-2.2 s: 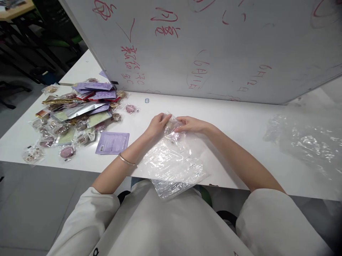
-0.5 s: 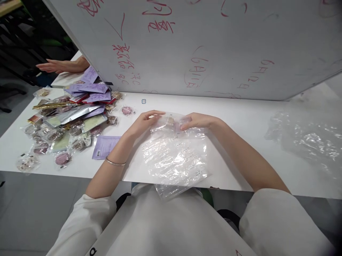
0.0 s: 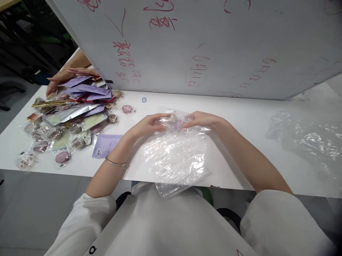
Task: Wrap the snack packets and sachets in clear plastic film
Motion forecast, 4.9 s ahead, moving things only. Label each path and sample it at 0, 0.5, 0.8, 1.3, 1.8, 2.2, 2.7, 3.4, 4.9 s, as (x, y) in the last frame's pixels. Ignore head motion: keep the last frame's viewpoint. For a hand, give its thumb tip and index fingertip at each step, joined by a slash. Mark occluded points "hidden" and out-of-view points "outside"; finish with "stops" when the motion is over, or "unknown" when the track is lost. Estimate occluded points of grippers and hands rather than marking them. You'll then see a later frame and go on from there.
round snack packets in clear wrap: (174, 122) (173, 121) (177, 112) (168, 139) (171, 132) (170, 133) (172, 118) (176, 120) (181, 99)
left hand: (167, 129)/(172, 115) (166, 132)/(169, 112) (167, 123)/(171, 110) (155, 142)/(154, 128) (156, 132)/(158, 129) (163, 142)/(167, 130) (161, 114)/(161, 114) (175, 117)/(170, 110) (170, 99)/(174, 106)
right hand: (183, 127)/(182, 126) (183, 125)/(181, 123) (184, 120)/(183, 112) (188, 138)/(179, 137) (183, 131)/(183, 127) (182, 141)/(174, 130) (180, 122)/(179, 122) (179, 121)/(174, 119) (177, 102)/(171, 94)

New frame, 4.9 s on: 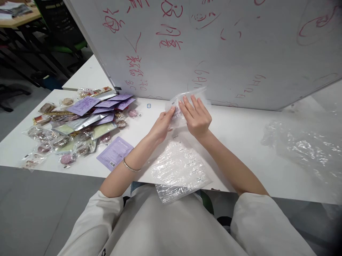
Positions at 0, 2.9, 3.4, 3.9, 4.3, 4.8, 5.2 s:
ribbed clear plastic sheet with black marks: (178, 171) (178, 171) (182, 154) (185, 128) (169, 140) stops
purple sachet: (115, 153) (120, 144) (123, 149) (131, 145) (124, 139) (163, 145) (176, 154)
left hand: (175, 105)/(178, 112) (132, 150)/(131, 146) (132, 153)/(119, 143) (131, 153)/(132, 140) (121, 150)/(126, 132) (160, 151)/(173, 139) (177, 162)/(178, 144)

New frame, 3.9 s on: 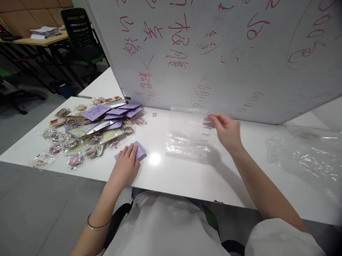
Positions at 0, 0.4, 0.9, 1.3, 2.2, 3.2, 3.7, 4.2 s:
ribbed clear plastic sheet with black marks: (188, 137) (173, 148) (173, 148) (174, 147) (178, 144) (174, 147) (173, 143) (174, 141)
purple sachet: (136, 151) (131, 144) (167, 152) (179, 162) (184, 159) (177, 161) stops
left hand: (135, 159)/(137, 146) (127, 154)/(134, 137) (164, 158)/(177, 146) (180, 170)/(181, 152) (161, 153)/(170, 152) (167, 195)/(180, 166) (169, 182)/(180, 168) (173, 162)/(175, 161)
right hand: (210, 121)/(206, 121) (189, 177)/(176, 175) (195, 180)/(183, 178) (189, 186)/(190, 186) (195, 160)/(193, 149) (201, 172)/(186, 170) (196, 177)/(185, 173) (185, 159)/(190, 165)

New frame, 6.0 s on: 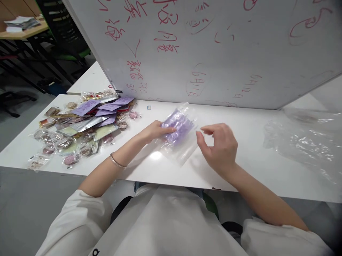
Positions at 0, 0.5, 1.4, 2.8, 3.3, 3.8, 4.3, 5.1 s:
ribbed clear plastic sheet with black marks: (177, 135) (188, 128) (191, 129) (338, 83) hidden hidden hidden hidden
purple sachet: (177, 127) (191, 132) (193, 131) (337, 82) hidden hidden hidden hidden
thin clear plastic film sheet: hidden hidden hidden hidden (282, 138) (260, 136) (210, 137) (204, 146)
large crumpled clear plastic film: (306, 144) (306, 144) (306, 144) (306, 144) (306, 144) outside outside (307, 143)
left hand: (178, 130)/(176, 133) (191, 139)/(191, 141) (187, 133)/(188, 125) (197, 136)/(196, 139) (199, 142)/(197, 149) (195, 139)/(194, 145) (224, 137)/(227, 126) (218, 142)/(225, 133)
right hand: (193, 131)/(195, 127) (189, 128)/(185, 128) (186, 127)/(187, 129) (323, 97)/(337, 100) (268, 125)/(272, 124) (304, 89)/(306, 89) (252, 132)/(251, 129) (324, 95)/(327, 95)

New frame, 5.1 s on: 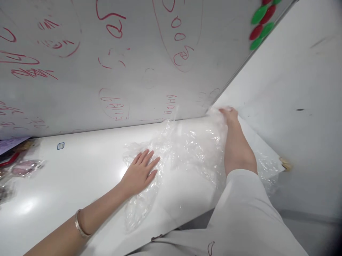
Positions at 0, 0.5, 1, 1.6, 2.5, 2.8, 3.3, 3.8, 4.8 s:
purple sachet: outside outside outside outside outside outside outside (116, 204) (119, 206)
purple sachet: (1, 151) (1, 151) (1, 151) (1, 151) (1, 151) (1, 151) (1, 151) outside (83, 235)
thin clear plastic film sheet: (150, 174) (157, 173) (143, 177) (104, 207) (83, 225) (73, 227) outside outside (65, 228)
large crumpled clear plastic film: (224, 146) (223, 173) (193, 176) (145, 205) stops
left hand: (156, 172)/(161, 159) (150, 171)/(153, 163) (114, 173)/(101, 158) (18, 242)/(9, 247) (60, 209)/(59, 185) outside outside (3, 189)/(1, 167) outside
right hand: (222, 107)/(224, 106) (175, 165)/(172, 161) (177, 147)/(178, 129) (142, 159)/(141, 149) (113, 185)/(130, 161) (115, 184)/(133, 161) (90, 208)/(83, 187) (91, 247)/(70, 244) outside

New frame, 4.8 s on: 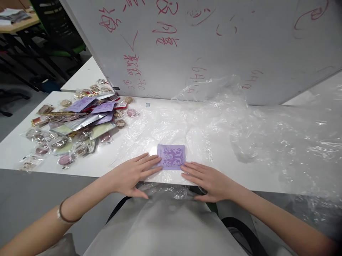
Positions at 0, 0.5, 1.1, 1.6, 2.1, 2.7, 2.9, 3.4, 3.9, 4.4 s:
purple sachet: (172, 156) (172, 149) (173, 145) (173, 149) (174, 153) (174, 155) (176, 152) (175, 151) (169, 141) (165, 142)
thin clear plastic film sheet: (168, 146) (168, 140) (167, 138) (168, 142) (163, 147) (158, 148) (156, 147) (161, 146) (164, 140) (159, 140)
left hand: (149, 192)/(164, 167) (144, 151)/(141, 159) (149, 165)/(158, 158) (141, 147)/(142, 154) (137, 145)/(137, 145) (141, 130)/(137, 123) (127, 133)/(127, 134) (140, 155)/(148, 151) (134, 137)/(134, 140) (142, 155)/(146, 140)
right hand: (193, 194)/(180, 174) (200, 149)/(195, 152) (198, 165)/(189, 157) (199, 150)/(200, 155) (201, 149)/(203, 151) (188, 149)/(183, 134) (187, 148)/(190, 131) (202, 158)/(190, 153) (197, 139)/(194, 142) (170, 154)/(162, 139)

